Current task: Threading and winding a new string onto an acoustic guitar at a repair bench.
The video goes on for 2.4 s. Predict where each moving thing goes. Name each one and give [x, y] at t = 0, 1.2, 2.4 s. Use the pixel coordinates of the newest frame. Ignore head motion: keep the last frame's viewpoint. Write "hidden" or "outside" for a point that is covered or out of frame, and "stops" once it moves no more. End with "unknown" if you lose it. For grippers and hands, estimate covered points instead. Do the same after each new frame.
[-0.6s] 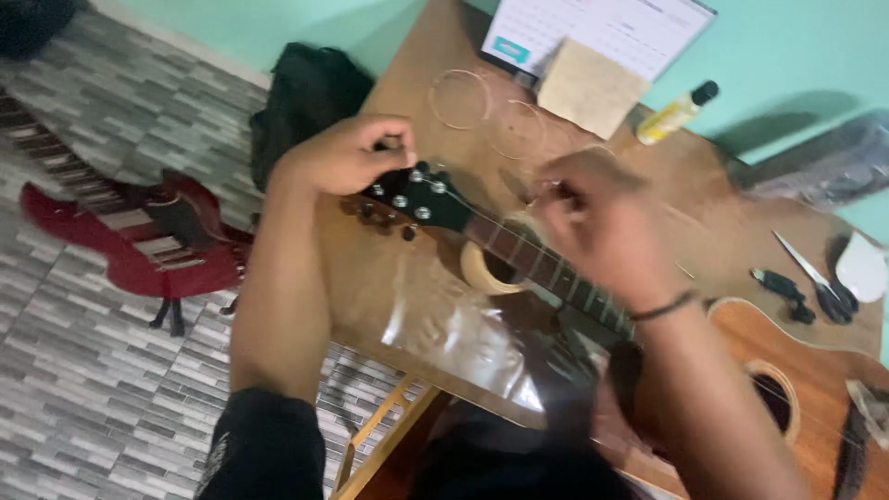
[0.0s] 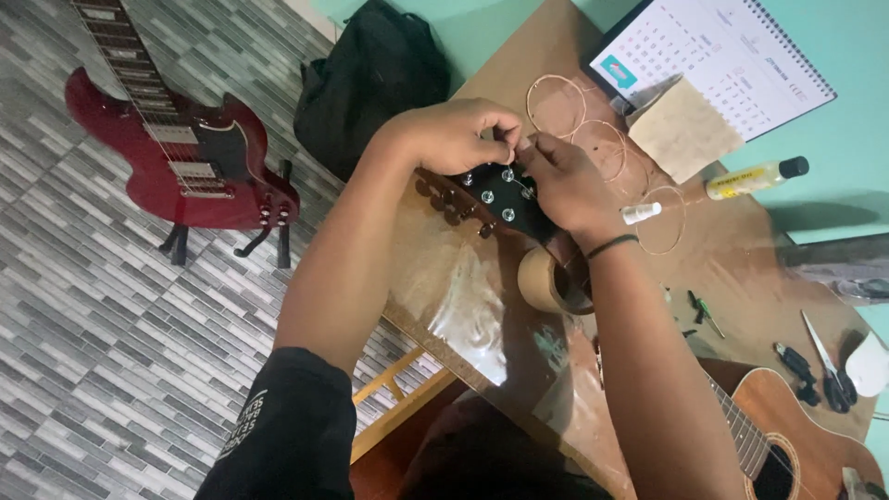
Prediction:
thin metal guitar string: [529, 192] [540, 207] [542, 210]

